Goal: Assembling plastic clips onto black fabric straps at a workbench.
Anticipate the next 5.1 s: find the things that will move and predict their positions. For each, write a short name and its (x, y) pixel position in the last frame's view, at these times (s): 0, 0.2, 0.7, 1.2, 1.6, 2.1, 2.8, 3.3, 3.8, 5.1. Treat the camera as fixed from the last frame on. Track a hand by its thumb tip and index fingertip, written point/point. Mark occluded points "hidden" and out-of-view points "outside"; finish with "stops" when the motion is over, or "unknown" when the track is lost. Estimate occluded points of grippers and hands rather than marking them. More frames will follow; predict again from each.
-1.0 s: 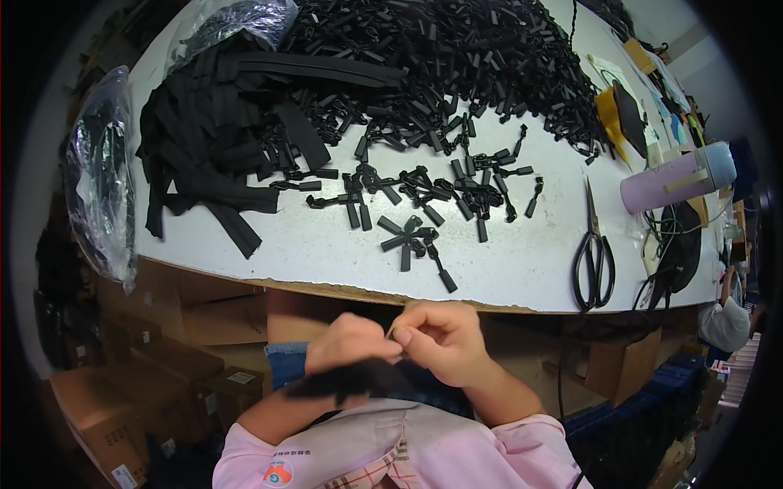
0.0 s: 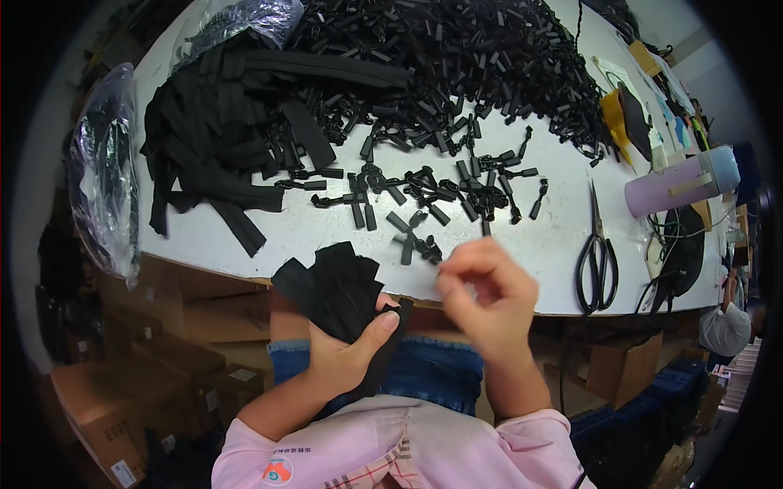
bundle of black fabric straps: (340, 300) (344, 307) (333, 312) (338, 303) (340, 310) (326, 289) (336, 325) (342, 288) (333, 289) (328, 305)
black plastic clip with pull tab: (431, 254) (401, 301) (391, 296) (391, 292) (393, 307) hidden hidden hidden hidden hidden
black plastic clip with pull tab: (407, 231) (407, 231) (407, 231) (407, 231) (407, 231) (407, 231) (407, 231) (407, 233) (412, 256) (395, 298)
left hand: (393, 317)/(389, 304) (397, 321)/(392, 305) (385, 323)/(382, 299) (389, 335)/(388, 316) (387, 334)/(390, 313) (376, 314)/(377, 309) (396, 347)/(391, 324) (379, 313)/(382, 304) (387, 308)/(382, 297) (387, 330)/(389, 308)
right hand: (447, 281)/(449, 267) (418, 317)/(414, 306) (401, 325)/(405, 313) (404, 335)/(404, 332) (400, 336)/(398, 331) (386, 358)/(391, 343) (407, 339)/(408, 337) (438, 280)/(431, 261) (430, 272)/(430, 260) (400, 328)/(401, 322)

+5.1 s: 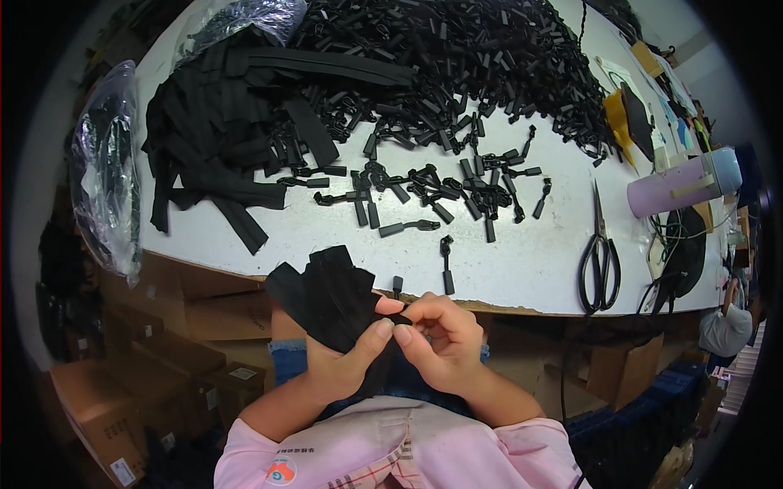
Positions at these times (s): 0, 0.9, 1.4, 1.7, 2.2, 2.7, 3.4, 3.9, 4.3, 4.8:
bundle of black fabric straps: (330, 303) (354, 320) (356, 323) (340, 324) (366, 301) (332, 313) (348, 295) (340, 298) (327, 290) (333, 293)
black plastic clip with pull tab: (447, 265) (447, 265) (447, 265) (447, 265) (447, 265) (447, 265) (407, 298) (384, 282) (390, 285) (401, 298)
left hand: (389, 328)/(391, 306) (395, 339)/(396, 327) (403, 343)/(401, 324) (393, 344)/(388, 329) (398, 348)/(396, 318) (391, 337)/(391, 324) (400, 324)/(398, 311) (397, 323)/(388, 309) (388, 318)/(383, 301) (390, 331)/(383, 308)
right hand: (402, 326)/(403, 320) (410, 337)/(409, 318) (413, 337)/(414, 326) (405, 352)/(413, 345) (394, 343)/(400, 330) (420, 307)/(425, 303) (423, 305)/(425, 292) (412, 322)/(407, 307) (411, 316)/(402, 300) (409, 327)/(409, 323)

